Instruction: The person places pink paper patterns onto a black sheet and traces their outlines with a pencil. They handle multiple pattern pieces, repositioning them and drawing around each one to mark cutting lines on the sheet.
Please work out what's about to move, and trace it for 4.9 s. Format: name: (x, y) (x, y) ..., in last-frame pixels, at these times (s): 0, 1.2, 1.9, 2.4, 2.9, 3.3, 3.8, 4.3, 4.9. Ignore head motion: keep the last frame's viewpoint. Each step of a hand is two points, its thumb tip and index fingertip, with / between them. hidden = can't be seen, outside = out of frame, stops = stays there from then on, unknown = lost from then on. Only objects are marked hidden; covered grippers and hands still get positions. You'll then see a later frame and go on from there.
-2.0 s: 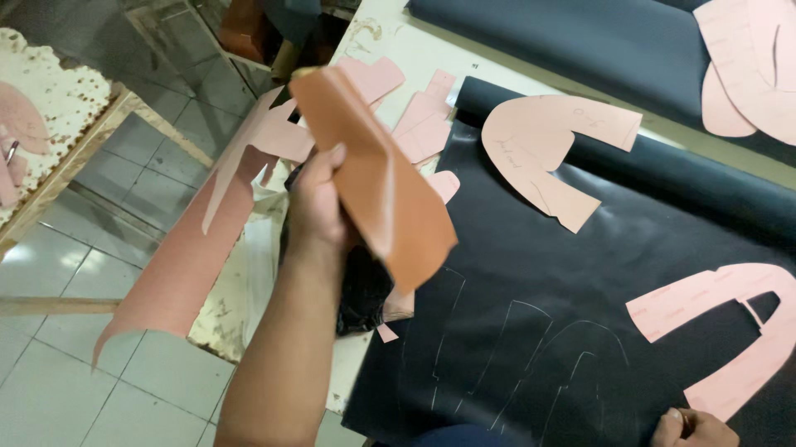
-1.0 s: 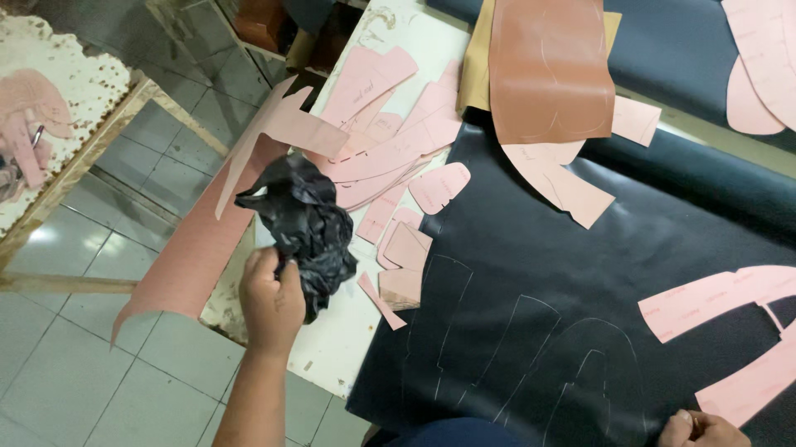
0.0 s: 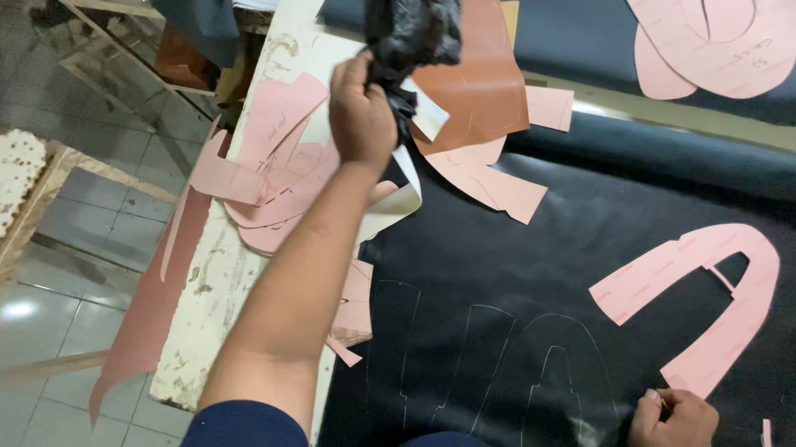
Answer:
black plastic bag: (410, 37) (276, 105) stops
white fabric strip: (408, 180) (398, 225) (572, 168) stops
brownish V-notched paper pattern: (356, 302) (356, 302) (331, 303) (262, 314) (261, 310) (258, 312) (234, 305) stops
small pink notched tongue pattern: (340, 225) (340, 225) (340, 225) (346, 218) (363, 220) (399, 242) (394, 243) stops
left hand: (371, 73)/(373, 30) (437, 381)/(447, 367) (358, 340)/(326, 307) (302, 337)/(275, 318) (306, 337)/(284, 316) (306, 339)/(284, 318) (280, 288)/(260, 273) (209, 159)/(195, 155) (264, 200)/(228, 183)
right hand: (653, 384)/(662, 393) (429, 294)/(432, 275) (606, 89)/(636, 55) (384, 238)/(379, 199) (384, 229)/(373, 214) (428, 266)/(432, 237) (388, 284)/(389, 235) stops

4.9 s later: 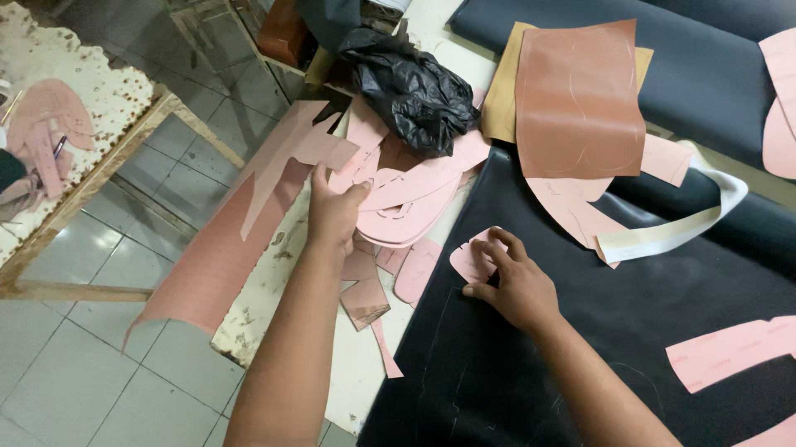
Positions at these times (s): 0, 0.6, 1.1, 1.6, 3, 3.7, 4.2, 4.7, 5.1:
black plastic bag: (414, 94) (414, 94) (414, 94) (414, 94) (671, 67) (618, 124) stops
small pink notched tongue pattern: (476, 256) (479, 256) (477, 256) (481, 255) (462, 272) stops
stack of pink U-shaped patterns: (400, 196) (320, 329) (301, 320) (301, 320) (301, 320) (301, 320) (313, 333) (307, 349) (311, 336)
peach vamp pattern with pencil scribbles: (387, 172) (387, 172) (387, 172) (445, 188) (397, 333) (423, 312) (512, 304) (498, 316) (486, 316)
left hand: (368, 187)/(332, 162) (262, 346)/(262, 325) (364, 235)/(342, 210) (418, 197)/(391, 183) (386, 329)/(394, 314) (405, 322)/(413, 306) (297, 339)/(237, 316) (274, 362)/(270, 344) (303, 383)/(297, 322)
right hand: (466, 292)/(480, 246) (467, 293)/(480, 244) (466, 292)/(479, 243) (466, 292)/(480, 245) (683, 120)/(676, 120) (480, 315)/(474, 311) (547, 303)/(544, 311) (537, 311)/(536, 313) (530, 302)/(535, 300)

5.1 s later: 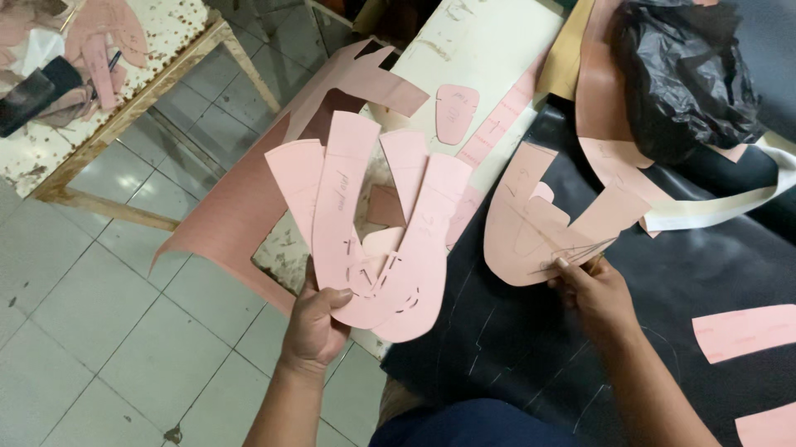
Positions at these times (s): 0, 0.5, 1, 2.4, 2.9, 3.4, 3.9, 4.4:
stack of pink U-shaped patterns: (373, 236) (479, 255) (498, 275) (486, 240) (489, 240) (440, 275) (305, 247) (307, 262)
peach vamp pattern with pencil scribbles: (547, 231) (546, 191) stops
left hand: (345, 295)/(341, 242) (426, 300)/(458, 263) (438, 276)/(466, 257) (382, 239)/(407, 225) (382, 236)/(404, 224) (407, 265)/(423, 253) (266, 251)/(279, 231) (259, 255)/(268, 243)
right hand: (562, 256)/(566, 257) (498, 275)/(525, 262) (530, 278)/(552, 273) (563, 259)/(561, 253) (563, 262)/(558, 255) (486, 293)/(492, 272) (490, 265)/(494, 236) (457, 245)/(468, 204)

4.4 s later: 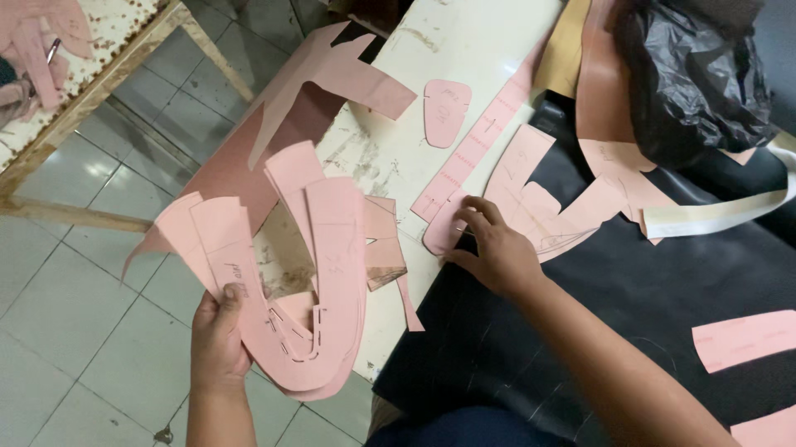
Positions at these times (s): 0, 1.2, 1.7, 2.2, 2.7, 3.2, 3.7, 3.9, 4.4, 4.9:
brown leather piece with tan backing piece: (603, 77) (603, 77) (603, 77) (603, 77) (603, 77) (603, 77) (603, 77) (603, 77) (603, 77) (637, 48)
black plastic bag: (694, 79) (694, 79) (694, 79) (694, 79) (694, 79) (694, 79) (694, 79) (694, 79) (694, 79) (736, 36)
white fabric strip: (736, 212) (736, 212) (736, 212) (736, 212) (736, 212) (736, 212) (736, 212) (736, 212) (736, 212) (760, 135)
brownish V-notched paper pattern: (384, 242) (460, 199) (503, 192) stops
small pink notched tongue pattern: (540, 201) (540, 201) (554, 233) (578, 298) (561, 281) (542, 296) (494, 373) (485, 356) (415, 295) (415, 293)
stack of pink U-shaped patterns: (284, 288) (322, 288) (355, 276) (373, 301) stops
peach vamp pattern with pencil scribbles: (537, 217) (537, 217) (550, 249) (563, 296) (466, 271) (373, 248) (379, 248) (365, 241) stops
peach V-shaped vamp pattern: (624, 176) (624, 176) (624, 176) (624, 176) (624, 176) (624, 176) (624, 176) (624, 176) (624, 176) (716, 126)
left hand: (229, 282)/(241, 263) (273, 270)/(272, 256) (374, 278)/(368, 263) (439, 321)/(419, 273) (391, 283)/(399, 275) (317, 276)/(318, 266) (391, 304)/(385, 279) (457, 347)/(457, 313) (390, 280)/(387, 258) (388, 278)/(386, 259)
right hand: (447, 259)/(458, 214) (464, 235)/(466, 233) (529, 250)/(563, 223) (576, 299)/(580, 304) (594, 293)/(584, 294) (566, 309)/(562, 301) (520, 360)/(512, 344) (511, 351)/(506, 330) (594, 241)/(641, 207) (713, 169)/(748, 131)

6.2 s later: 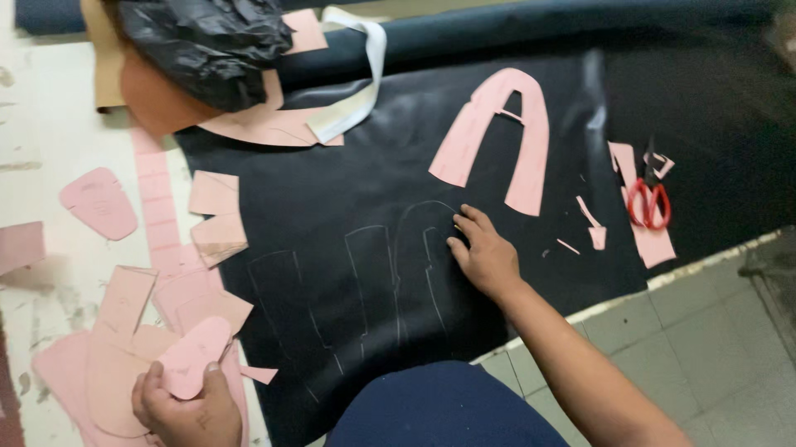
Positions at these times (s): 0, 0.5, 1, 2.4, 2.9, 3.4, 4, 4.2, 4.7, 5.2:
small pink notched tongue pattern: (194, 356) (195, 357) (196, 355) (196, 355) (196, 355) (194, 356) (202, 342) (189, 354) (255, 275) (264, 375)
small pink rounded tongue pattern: hidden hidden hidden (320, 336) (317, 348) (322, 354) (302, 360) (297, 365) (287, 396) (242, 391)
large black sheet with traced outlines: (417, 223) (417, 223) (441, 230) (433, 196) (431, 195) (397, 171) stops
left hand: (213, 365)/(157, 367) (252, 378)/(198, 382) (315, 378)/(253, 389) (338, 361)/(290, 339) (336, 372)/(282, 350) (333, 381)/(289, 348) (312, 386)/(279, 359) (317, 391)/(269, 370) (284, 397)/(284, 385) (249, 382)/(243, 356)
right hand: (449, 241)/(455, 217) (513, 238)/(521, 215) (612, 215)/(638, 201) (425, 260)/(422, 253) (420, 257)/(421, 231) (230, 345)/(185, 314) (243, 329)/(221, 306) (224, 348)/(170, 320) (272, 283)/(274, 282) (288, 210)/(295, 176)

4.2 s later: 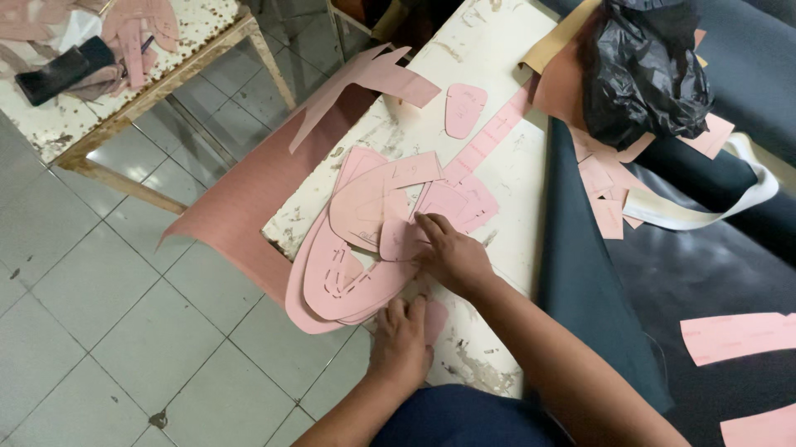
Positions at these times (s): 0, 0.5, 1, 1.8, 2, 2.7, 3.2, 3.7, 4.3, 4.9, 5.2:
brownish V-notched paper pattern: (604, 197) (604, 197) (604, 197) (512, 216) (511, 225) (525, 238) (525, 238) (535, 200) (540, 212) stops
small pink notched tongue pattern: (404, 240) (481, 243) (423, 301) (413, 302) (415, 304) (422, 307) (421, 302) (411, 289) stops
small pink notched tongue pattern: (464, 109) (464, 109) (464, 109) (464, 109) (464, 109) (469, 126) (452, 213) (436, 286) (436, 286) (427, 283) (426, 284)
small pink rounded tongue pattern: (434, 319) (411, 327) (406, 294) (395, 295) (397, 298) (404, 302) (403, 299) (414, 318) stops
small pink oval pattern: (476, 201) (476, 201) (476, 201) (476, 201) (476, 201) (476, 201) (476, 201) (476, 201) (495, 218) (491, 254) (444, 283)
left hand: (424, 348)/(420, 300) (413, 326)/(414, 319) (417, 295)/(426, 276) (396, 289)/(416, 275) (399, 290)/(416, 276) (406, 294)/(421, 281) (403, 287)/(420, 282) (423, 296)/(421, 270) (423, 296)/(423, 269) (415, 289)/(422, 266) (422, 294)/(422, 268)
right hand: (421, 259)/(420, 212) (486, 260)/(481, 259) (550, 233)/(580, 219) (521, 235)/(526, 221) (499, 192)/(504, 176) (460, 141)/(486, 84) (477, 188)/(474, 188) (501, 204)/(508, 182) (495, 202)/(509, 199) (516, 237)/(518, 240) (480, 251)/(487, 235)

